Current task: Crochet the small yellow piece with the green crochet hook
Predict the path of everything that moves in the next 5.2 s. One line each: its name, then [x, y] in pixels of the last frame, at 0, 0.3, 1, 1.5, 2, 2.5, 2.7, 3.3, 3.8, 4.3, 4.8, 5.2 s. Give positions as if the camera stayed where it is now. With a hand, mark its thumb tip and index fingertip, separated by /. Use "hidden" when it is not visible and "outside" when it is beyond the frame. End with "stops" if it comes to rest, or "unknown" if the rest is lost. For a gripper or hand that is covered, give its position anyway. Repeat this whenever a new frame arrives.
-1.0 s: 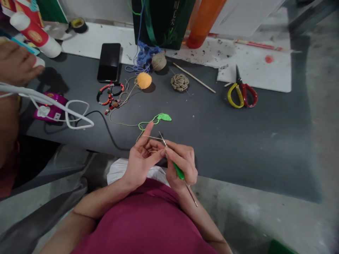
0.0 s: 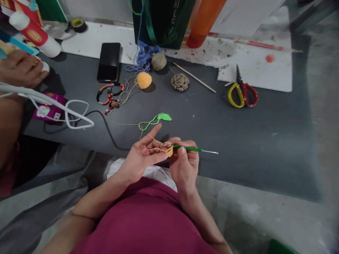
green crochet hook: [190, 148] [190, 148] [197, 143] [200, 145] [208, 159] [206, 181] [207, 178] [189, 182] [206, 156] [199, 148] [204, 152] [195, 154]
small yellow crochet piece: [169, 152] [170, 152] [171, 153] [170, 154] [169, 154] [168, 155] [169, 155] [167, 157] [169, 159] [172, 160] [171, 163] [169, 160]
left hand: [169, 157]/[162, 124] [168, 153]/[163, 126] [167, 154]/[166, 132] [165, 154]/[162, 128] [165, 153]/[160, 127] [162, 150]/[157, 124] [161, 152]/[163, 133] [168, 154]/[167, 133] [166, 155]/[168, 135] [168, 156]/[170, 136] [166, 160]/[173, 141] [170, 158]/[169, 135]
right hand: [179, 147]/[176, 147] [180, 148]/[177, 147] [189, 146]/[183, 146] [192, 146]/[187, 147] [188, 158]/[185, 155] [180, 165]/[176, 161] [183, 163]/[177, 160] [171, 166]/[172, 164] [194, 156]/[190, 155] [192, 149]/[187, 149] [195, 153]/[190, 153] [186, 155]/[182, 154]

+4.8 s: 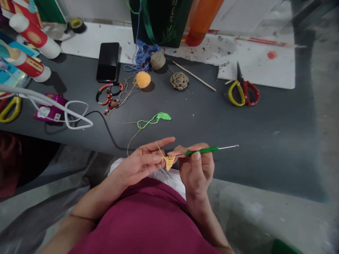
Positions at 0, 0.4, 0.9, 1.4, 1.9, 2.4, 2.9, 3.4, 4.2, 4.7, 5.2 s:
green crochet hook: [202, 151] [194, 153] [195, 157] [192, 159] [201, 151] [193, 154] [198, 157] [201, 151] [192, 154] [189, 158] [203, 153]
left hand: [164, 159]/[172, 140] [169, 157]/[168, 134] [168, 156]/[163, 130] [169, 156]/[166, 132] [165, 156]/[167, 133] [167, 156]/[164, 132] [167, 154]/[164, 132] [165, 155]/[166, 136] [166, 154]/[163, 132] [167, 154]/[165, 133] [165, 154]/[164, 135]
right hand: [194, 153]/[189, 153] [185, 154]/[181, 153] [182, 157]/[179, 153] [181, 156]/[180, 154] [195, 150]/[188, 149] [183, 155]/[179, 152] [185, 156]/[183, 153] [196, 150]/[188, 150] [183, 154]/[177, 151] [179, 157]/[178, 154] [197, 151]/[188, 151]

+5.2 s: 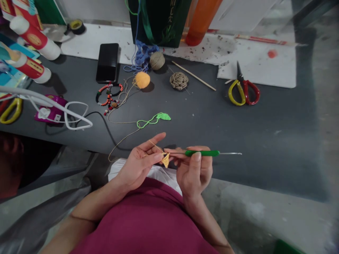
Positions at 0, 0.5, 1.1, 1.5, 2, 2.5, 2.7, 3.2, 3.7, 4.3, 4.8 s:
green crochet hook: [202, 153] [195, 148] [181, 170] [196, 157] [198, 149] [190, 154] [184, 154] [184, 152] [181, 149] [170, 136] [170, 133]
small yellow crochet piece: [166, 160] [170, 165] [166, 158] [168, 159] [165, 163] [169, 159] [169, 156] [166, 154] [164, 155] [159, 149] [161, 148]
left hand: [164, 154]/[164, 135] [167, 158]/[168, 140] [168, 153]/[163, 131] [168, 154]/[164, 131] [166, 155]/[168, 138] [169, 156]/[166, 134] [167, 155]/[162, 130] [166, 151]/[161, 126] [162, 146]/[155, 121] [152, 141]/[142, 122] [154, 143]/[148, 127]
right hand: [197, 151]/[187, 151] [189, 150]/[182, 150] [167, 158]/[167, 157] [184, 156]/[182, 154] [192, 148]/[186, 149] [183, 153]/[178, 152] [176, 153]/[170, 150] [172, 150]/[170, 148] [169, 149]/[166, 145] [166, 146]/[165, 134] [161, 146]/[166, 134]

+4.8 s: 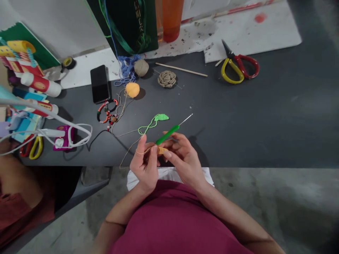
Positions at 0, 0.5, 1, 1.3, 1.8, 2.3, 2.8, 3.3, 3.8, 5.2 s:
green crochet hook: [168, 135] [178, 141] [185, 146] [182, 162] [185, 166] [190, 161] [186, 147] [186, 146] [193, 143] [201, 138]
small yellow crochet piece: [162, 151] [166, 153] [168, 154] [167, 160] [170, 160] [174, 159] [174, 158] [176, 157] [176, 151] [174, 154]
left hand: [155, 148]/[144, 135] [161, 142]/[153, 125] [168, 156]/[159, 128] [166, 152]/[155, 127] [172, 153]/[156, 126] [176, 153]/[161, 127] [174, 151]/[168, 129] [176, 157]/[168, 129] [174, 154]/[169, 131] [169, 154]/[167, 134]
right hand: [162, 150]/[165, 136] [170, 144]/[168, 138] [175, 147]/[176, 147] [168, 156]/[169, 156] [170, 157]/[171, 158] [174, 154]/[174, 155] [177, 147]/[181, 147] [177, 147]/[180, 147] [184, 146]/[187, 144] [192, 142]/[193, 143]

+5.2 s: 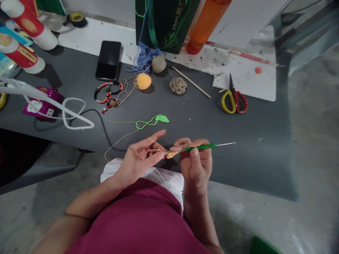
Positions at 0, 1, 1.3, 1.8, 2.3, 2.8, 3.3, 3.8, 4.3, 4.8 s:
green crochet hook: [201, 147] [208, 156] [209, 160] [196, 173] [181, 168] [190, 166] [200, 153] [205, 156] [205, 154] [203, 157]
small yellow crochet piece: [171, 155] [172, 156] [172, 156] [167, 152] [164, 148] [168, 151] [167, 156] [168, 158] [170, 160] [173, 159]
left hand: [168, 153]/[168, 134] [167, 153]/[169, 144] [165, 153]/[168, 153] [160, 149]/[170, 132] [159, 146]/[157, 125] [166, 150]/[164, 130] [165, 153]/[166, 136] [166, 156]/[167, 136] [167, 159]/[167, 133] [168, 159]/[160, 123]
right hand: [193, 148]/[191, 149] [193, 155]/[192, 155] [191, 158]/[188, 156] [177, 159]/[175, 159] [169, 156]/[168, 156] [176, 158]/[179, 158] [191, 152]/[187, 152] [192, 156]/[191, 154] [195, 153]/[193, 153] [191, 156]/[190, 155]

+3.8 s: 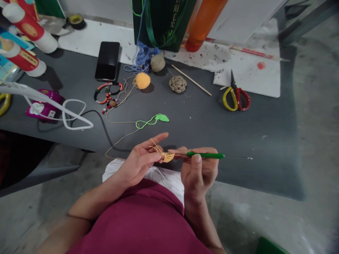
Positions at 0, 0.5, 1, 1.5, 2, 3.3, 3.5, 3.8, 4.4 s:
green crochet hook: [206, 155] [205, 152] [203, 156] [195, 154] [194, 161] [202, 151] [205, 155] [205, 156] [208, 165]
small yellow crochet piece: [168, 157] [170, 159] [172, 158] [174, 157] [174, 154] [171, 159] stops
left hand: [165, 155]/[167, 135] [167, 158]/[167, 132] [167, 158]/[159, 122] [170, 163]/[163, 125] [171, 162]/[162, 125] [164, 156]/[163, 127] [165, 156]/[163, 126] [166, 156]/[164, 126] [165, 153]/[164, 127]
right hand: [193, 155]/[192, 153] [195, 151]/[193, 152] [191, 155]/[189, 154] [186, 153]/[184, 154] [181, 155]/[186, 155] [194, 152]/[191, 153] [195, 154]/[193, 155] [193, 156]/[193, 155] [191, 164]/[193, 160]

